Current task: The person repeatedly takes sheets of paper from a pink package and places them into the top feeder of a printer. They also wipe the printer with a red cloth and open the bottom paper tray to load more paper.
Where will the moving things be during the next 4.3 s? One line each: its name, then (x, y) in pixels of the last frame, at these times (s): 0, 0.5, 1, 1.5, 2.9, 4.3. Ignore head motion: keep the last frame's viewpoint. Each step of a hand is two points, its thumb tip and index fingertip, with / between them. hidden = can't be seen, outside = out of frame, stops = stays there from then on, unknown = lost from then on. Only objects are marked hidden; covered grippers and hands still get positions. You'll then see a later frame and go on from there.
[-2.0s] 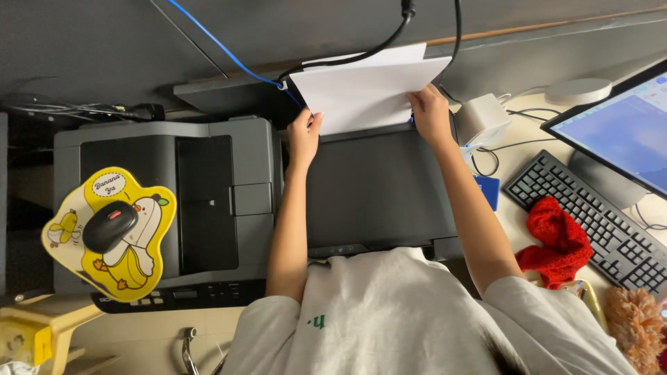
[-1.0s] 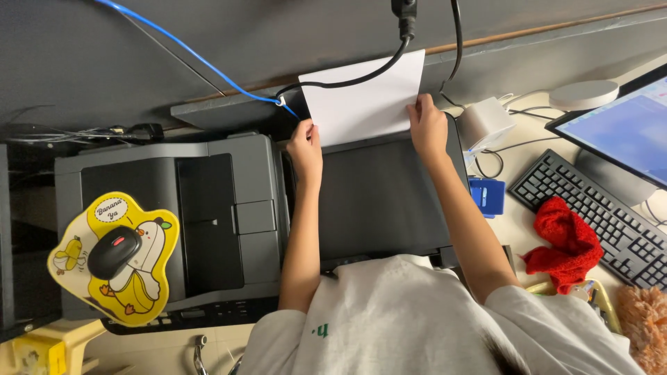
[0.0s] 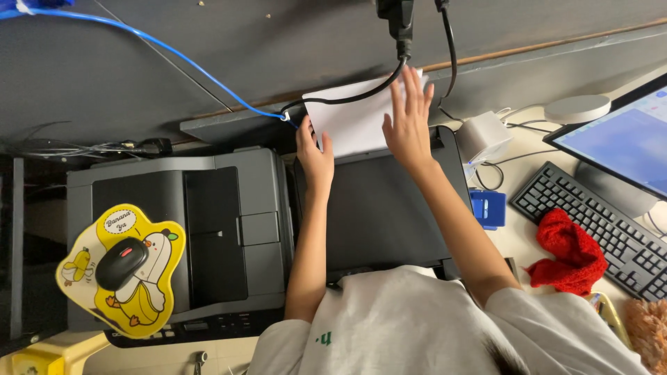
white paper sheets: (359, 115) (365, 114) (365, 112) (364, 112) (372, 115) (372, 115)
left hand: (325, 133)/(309, 116) (324, 141)/(313, 127) (325, 141)/(317, 128) (322, 143)/(319, 135) (525, 283)/(537, 266) outside
right hand: (388, 118)/(391, 78) (408, 129)/(431, 95) (402, 133)/(420, 104) (406, 122)/(414, 115) (538, 282)/(547, 265) outside

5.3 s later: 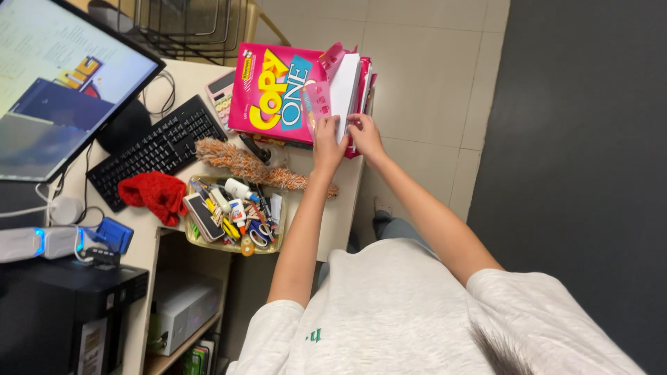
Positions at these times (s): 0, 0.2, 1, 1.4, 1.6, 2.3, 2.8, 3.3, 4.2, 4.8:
white paper sheets: (344, 89) (345, 88) (386, 113) (442, 136) (408, 128) (270, 114) (168, 245) (70, 362) outside outside
left hand: (346, 134)/(338, 117) (341, 133)/(336, 121) (359, 149)/(364, 148) (401, 161)/(399, 155) (365, 152)/(361, 132) (251, 153)/(241, 146) (154, 288)/(158, 284) outside outside outside
right hand: (350, 127)/(349, 117) (347, 114)/(347, 114) (426, 139)/(421, 137) (516, 134)/(488, 124) (464, 136)/(445, 126) (316, 130)/(311, 116) (195, 251)/(189, 243) (80, 352)/(83, 345) outside outside

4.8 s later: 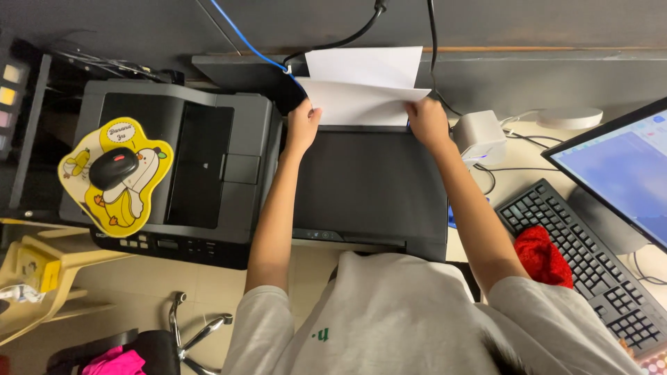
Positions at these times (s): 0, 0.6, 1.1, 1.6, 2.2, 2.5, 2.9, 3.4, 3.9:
white paper sheets: (362, 103) (364, 90) (363, 89) (361, 96) stops
left hand: (321, 108)/(313, 110) (322, 109)/(317, 95) (329, 126)/(314, 105) (340, 143)/(339, 132) (347, 144)/(335, 124) (347, 148)/(335, 127) (362, 210)/(352, 187) (321, 296)/(320, 281) (266, 355)/(261, 339)
right hand: (408, 103)/(408, 100) (396, 112)/(414, 87) (391, 130)/(417, 100) (387, 152)/(383, 134) (393, 149)/(401, 125) (394, 153)/(401, 128) (374, 209)/(381, 185) (326, 294)/(322, 275) (270, 358)/(257, 338)

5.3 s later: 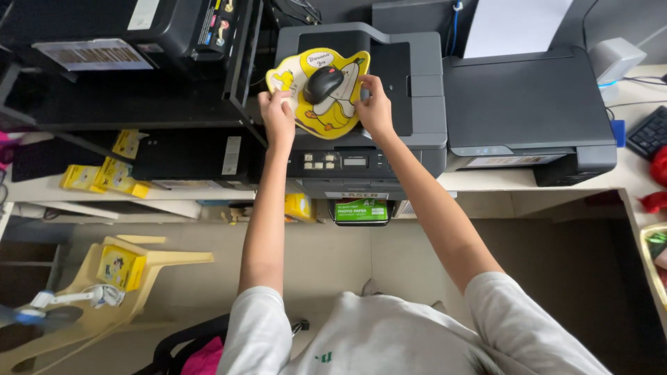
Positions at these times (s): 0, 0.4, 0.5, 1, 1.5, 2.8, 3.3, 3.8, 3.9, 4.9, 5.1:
yellow banana mouse pad: (321, 94) (369, 93) (406, 92) (526, 95) (517, 110) stops
black computer mouse: (323, 84) (366, 90) (403, 89) (526, 99) (518, 110) stops
red cloth: (658, 179) (658, 179) (658, 179) (658, 179) (658, 179) (572, 173) (384, 82) (343, 72) (335, 83) (412, 112) (428, 127)
left hand: (285, 103)/(286, 94) (335, 110)/(335, 90) (371, 108)/(372, 87) (487, 109)/(494, 89) (493, 125)/(496, 102) (600, 156)/(596, 139) (361, 109)/(348, 88) (308, 107)/(283, 93) (306, 111)/(279, 97) (363, 109)/(356, 95) (365, 112)/(358, 98)
right hand: (354, 102)/(362, 80) (414, 99)/(414, 75) (451, 96)/(451, 73) (578, 101)/(579, 75) (579, 122)/(586, 105) outside (383, 55)/(395, 26) (284, 88)/(274, 70) (290, 113)/(277, 96) (379, 146)/(381, 131) (404, 140)/(408, 124)

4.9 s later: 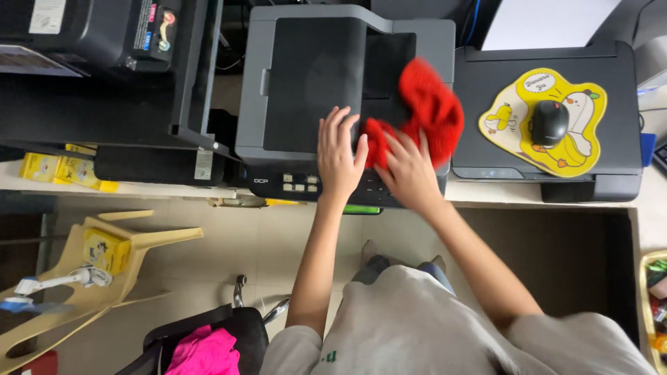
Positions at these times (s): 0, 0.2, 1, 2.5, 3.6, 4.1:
red cloth: (422, 117) (441, 134) (425, 170) (422, 234) (366, 246) (480, 251)
left hand: (363, 134)/(355, 116) (365, 136)/(358, 119) (321, 191)/(326, 187) (351, 205)/(355, 201) (339, 206)/(332, 194) (446, 236)/(444, 218)
right hand: (379, 171)/(383, 152) (410, 164)/(417, 145) (396, 192)/(395, 178) (416, 235)/(413, 219) (366, 230)/(365, 199) (473, 251)/(473, 227)

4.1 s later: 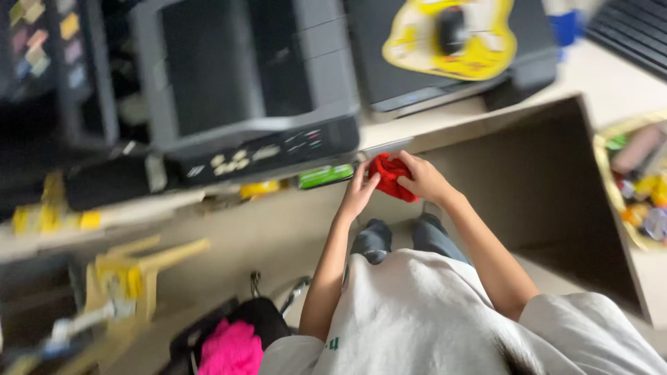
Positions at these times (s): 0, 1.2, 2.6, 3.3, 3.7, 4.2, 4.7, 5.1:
red cloth: (393, 176) (623, 90) hidden (600, 104) stops
printer paper tray: hidden hidden (302, 170) (316, 194) (323, 208) stops
left hand: (378, 174)/(375, 158) (570, 125)/(573, 106) (280, 175)/(287, 175) (306, 224)/(310, 225) (312, 247)/(318, 247) (320, 258)/(330, 256) (383, 264)/(387, 262) (515, 309)/(516, 306)
right hand: (400, 180)/(394, 158) (620, 125)/(651, 85) (324, 165)/(311, 168) (332, 220)/(325, 221) (340, 244)/(333, 243) (344, 251)/(338, 250) (393, 269)/(387, 261) (529, 325)/(521, 311)

